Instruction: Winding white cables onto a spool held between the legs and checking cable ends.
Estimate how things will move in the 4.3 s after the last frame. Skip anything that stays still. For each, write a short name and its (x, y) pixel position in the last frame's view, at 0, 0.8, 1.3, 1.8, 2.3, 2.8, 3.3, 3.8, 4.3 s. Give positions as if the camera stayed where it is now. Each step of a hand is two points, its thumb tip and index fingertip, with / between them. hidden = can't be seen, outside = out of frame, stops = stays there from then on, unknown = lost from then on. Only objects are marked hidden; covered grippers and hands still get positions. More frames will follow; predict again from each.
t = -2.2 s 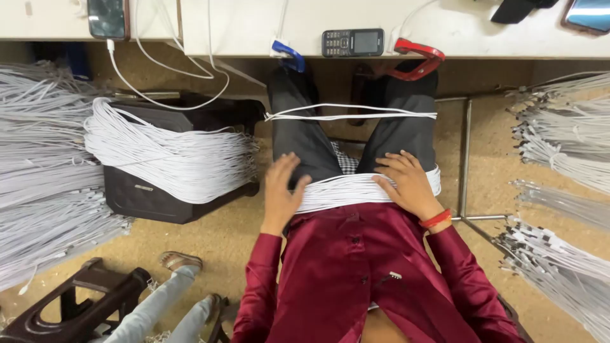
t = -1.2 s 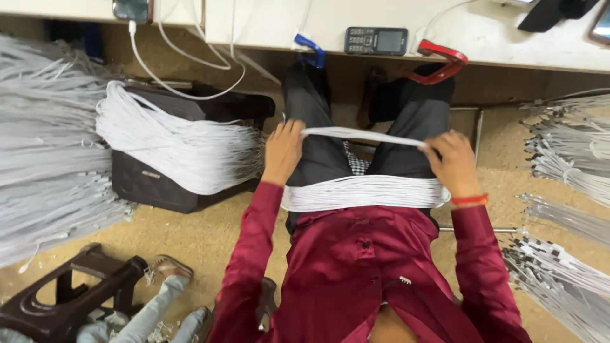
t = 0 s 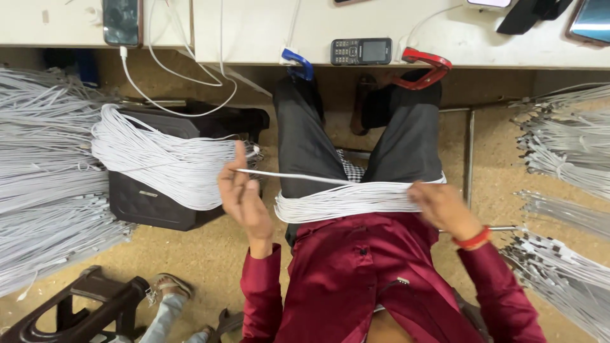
white USB cable: (329, 180) (324, 183) (331, 179) (353, 216) (357, 210) stops
left hand: (256, 175)/(245, 162) (111, 200)/(120, 202) (152, 178)/(147, 168) (277, 95)/(286, 88) (290, 71)/(296, 72) (289, 70)/(293, 72) (294, 70)/(292, 73) (286, 70)/(298, 75) (289, 67)/(305, 74)
right hand: (412, 193)/(410, 195) (528, 169)/(522, 168) (522, 156)/(514, 152) (412, 108)/(404, 104) (392, 108)/(385, 109) (388, 108)/(381, 109) stops

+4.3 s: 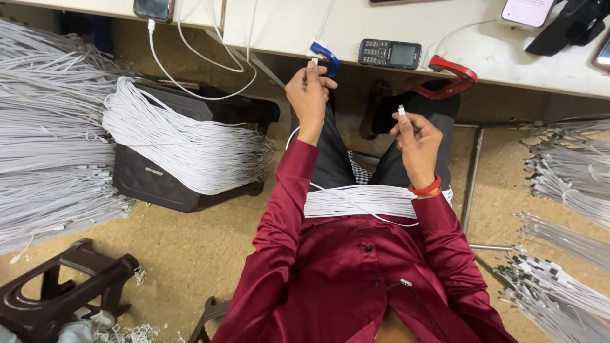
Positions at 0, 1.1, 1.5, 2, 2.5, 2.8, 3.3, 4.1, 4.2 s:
white USB cable: (362, 210) (363, 210) (363, 209) (363, 209) (364, 210) (357, 205) (355, 204) stops
left hand: (312, 62)/(326, 71) (310, 63)/(323, 74) (314, 62)/(325, 71) (312, 65)/(322, 74) (312, 59)/(321, 68) (311, 56)/(319, 65) (310, 56)/(318, 68) (308, 52)/(316, 63) (302, 44)/(312, 58)
right hand: (403, 117)/(395, 117) (400, 115)/(393, 116) (399, 117)/(391, 117) (397, 117)/(389, 118) (397, 114)/(389, 117) (403, 87)/(395, 90) (404, 79)/(395, 85) (405, 73)/(393, 76) (416, 73)/(400, 75)

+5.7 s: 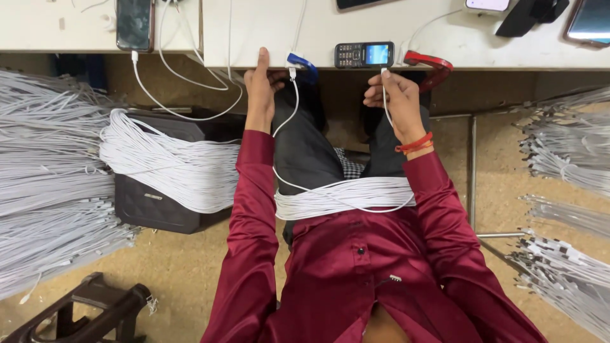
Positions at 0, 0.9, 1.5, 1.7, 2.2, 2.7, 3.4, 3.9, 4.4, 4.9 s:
white USB cable: (343, 204) (352, 207) (349, 208) (350, 204) (364, 122) (354, 109) (387, 137) (367, 129) (350, 130) (351, 130)
left hand: (262, 51)/(276, 64) (287, 84)/(290, 92) (289, 70)/(303, 80) (287, 78)/(299, 88) (138, 139)/(153, 132) (234, 168)/(239, 167) (344, 134)/(345, 112) (312, 128)/(298, 128) (263, 141)/(265, 144) (272, 127)/(269, 117)
right hand: (388, 71)/(372, 83) (385, 78)/(371, 89) (379, 108)/(369, 119) (434, 106)/(421, 109) (587, 132)/(573, 131) (437, 127)/(442, 124) (389, 137)/(398, 133) (440, 137)/(444, 133) (433, 132)/(432, 128) (422, 137)/(426, 127)

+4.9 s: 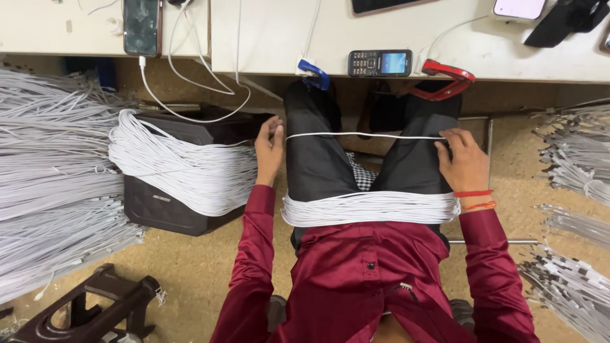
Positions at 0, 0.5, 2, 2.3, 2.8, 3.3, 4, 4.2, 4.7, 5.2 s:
white USB cable: hidden hidden (364, 169) (355, 179) (363, 188) (350, 184) (358, 158) (357, 157) (356, 157) (354, 168)
left hand: (280, 127)/(277, 117) (227, 94)/(200, 78) (363, 221)/(356, 197) (269, 182)/(289, 171) (178, 212)/(200, 212) (152, 196)/(163, 182) (306, 91)/(320, 92) (305, 88)/(318, 88) (301, 83)/(314, 93) (302, 86)/(313, 91)
right hand: (438, 144)/(443, 134) (384, 164)/(386, 154) (380, 166)/(389, 166) (402, 188)/(412, 182) (487, 178)/(489, 172) (535, 164)/(532, 166) (443, 129)/(432, 124) (422, 122)/(412, 117) (411, 120)/(400, 117) (406, 119)/(395, 118)

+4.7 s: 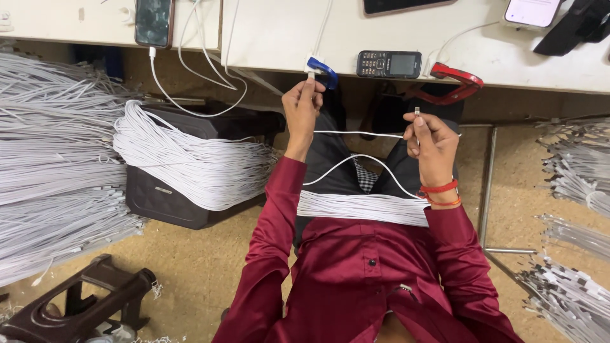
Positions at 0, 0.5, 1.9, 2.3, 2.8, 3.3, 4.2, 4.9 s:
white USB cable: (362, 155) (359, 166) (357, 183) stops
right hand: (419, 120)/(408, 117) (414, 119)/(403, 118) (411, 94)/(400, 97) (412, 87)/(399, 91) (407, 87)/(401, 89) (410, 84)/(395, 94) (416, 79)/(396, 88) (422, 83)/(394, 89)

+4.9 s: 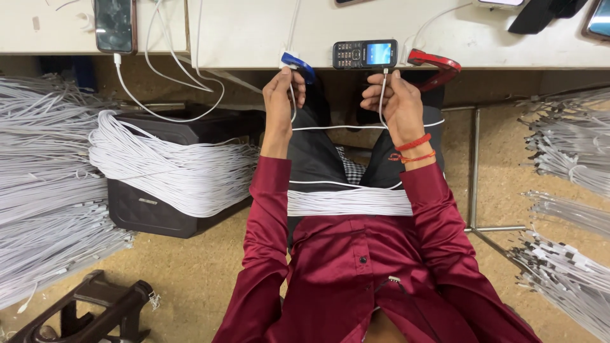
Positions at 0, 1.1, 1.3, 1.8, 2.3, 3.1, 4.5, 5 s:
white USB cable: (343, 184) (343, 186) (342, 187) (344, 185) (358, 134) (361, 130) stops
left hand: (285, 67)/(300, 81) (284, 70)/(302, 82) (284, 69)/(302, 82) (285, 68)/(298, 79) (119, 122)/(138, 114) (245, 158)/(252, 161) (311, 213)/(292, 180) (289, 214)/(276, 207)
right hand: (400, 73)/(373, 81) (388, 72)/(372, 77) (388, 71)/(373, 78) (388, 80)/(373, 85) outside (408, 157)/(411, 149) (390, 215)/(401, 185) (410, 215)/(418, 194)

